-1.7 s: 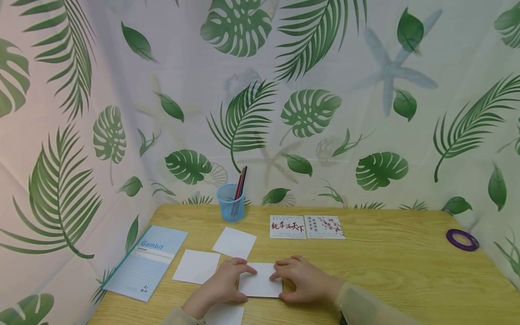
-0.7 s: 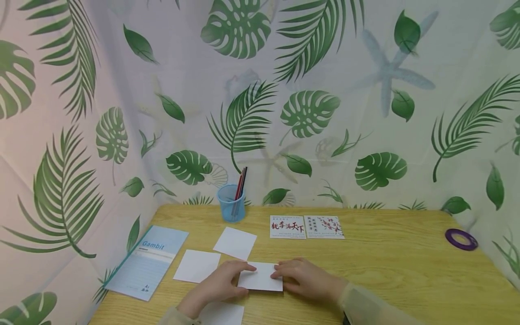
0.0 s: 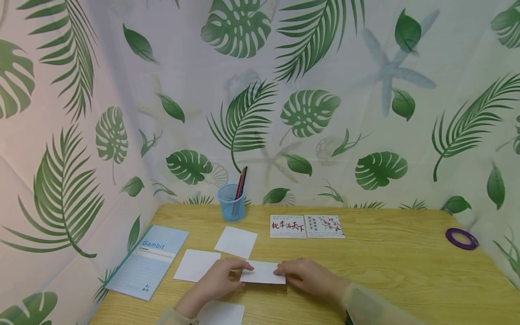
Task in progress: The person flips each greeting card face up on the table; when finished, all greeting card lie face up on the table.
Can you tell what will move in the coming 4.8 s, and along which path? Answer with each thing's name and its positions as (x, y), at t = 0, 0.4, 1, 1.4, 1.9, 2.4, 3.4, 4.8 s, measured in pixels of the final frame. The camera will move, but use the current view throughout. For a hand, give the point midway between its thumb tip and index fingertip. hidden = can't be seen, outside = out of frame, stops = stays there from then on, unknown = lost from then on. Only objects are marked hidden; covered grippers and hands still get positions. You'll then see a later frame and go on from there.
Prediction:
greeting card with pink carnations: (263, 273) (264, 270) (268, 266) (270, 262) (271, 258) (273, 259) (288, 250) (316, 256)
left hand: (258, 268) (255, 263) (257, 256) (257, 250) (258, 246) (260, 245) (276, 240) (299, 249)
right hand: (285, 266) (287, 262) (291, 255) (294, 249) (297, 244) (298, 243) (312, 235) (338, 243)

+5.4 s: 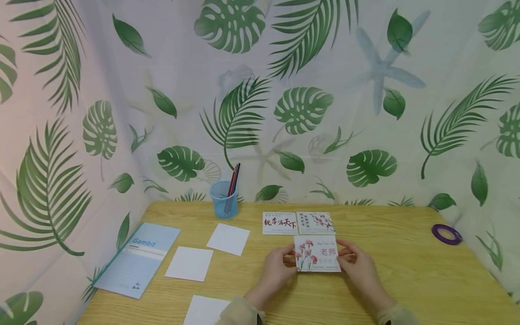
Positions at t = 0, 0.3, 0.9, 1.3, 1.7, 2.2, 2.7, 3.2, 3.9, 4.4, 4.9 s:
left hand: (300, 250) (304, 249) (307, 248) (308, 246) (307, 246) (308, 247) (308, 247) (306, 245) (303, 241) (286, 236) (269, 232)
right hand: (339, 242) (341, 243) (343, 242) (344, 241) (344, 241) (344, 241) (343, 241) (344, 240) (343, 240) (334, 239) (321, 241)

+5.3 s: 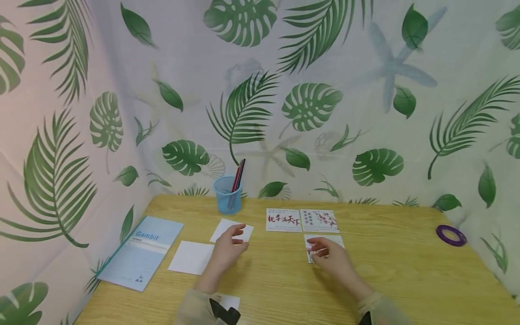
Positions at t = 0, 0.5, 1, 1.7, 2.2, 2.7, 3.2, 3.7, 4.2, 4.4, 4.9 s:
left hand: (256, 229) (239, 228) (230, 228) (225, 230) (227, 230) stops
right hand: (314, 242) (297, 242) (286, 239) (276, 241) (266, 239) (259, 242) (253, 243) stops

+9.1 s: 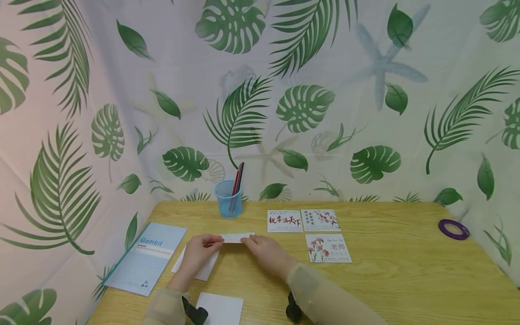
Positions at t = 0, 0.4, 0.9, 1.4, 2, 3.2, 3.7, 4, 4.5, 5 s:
greeting card with sunflowers: (236, 237) (235, 238) (236, 241) (237, 244) (238, 246) (251, 243) (260, 240) (263, 241) (271, 242) (275, 242)
left hand: (234, 236) (234, 233) (231, 231) (232, 230) (232, 229) (241, 228) (249, 227) (252, 229) (258, 232) (263, 233)
right hand: (255, 236) (257, 234) (257, 231) (257, 229) (261, 226) (277, 227) (285, 226) (289, 227) (295, 228) (300, 229)

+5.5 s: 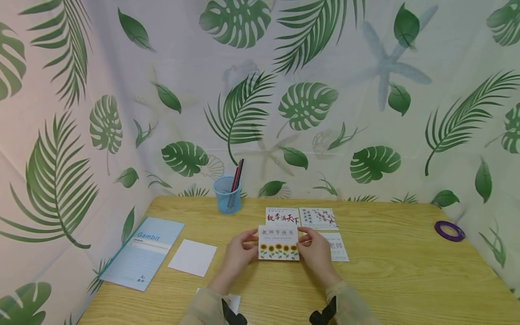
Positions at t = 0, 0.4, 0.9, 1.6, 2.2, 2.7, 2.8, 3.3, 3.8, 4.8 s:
left hand: (266, 233) (269, 233) (270, 234) (273, 235) (274, 235) (274, 235) (273, 234) (264, 235) (250, 238) (225, 249)
right hand: (303, 230) (306, 232) (306, 234) (308, 234) (310, 234) (310, 233) (310, 233) (305, 235) (295, 238) (273, 245)

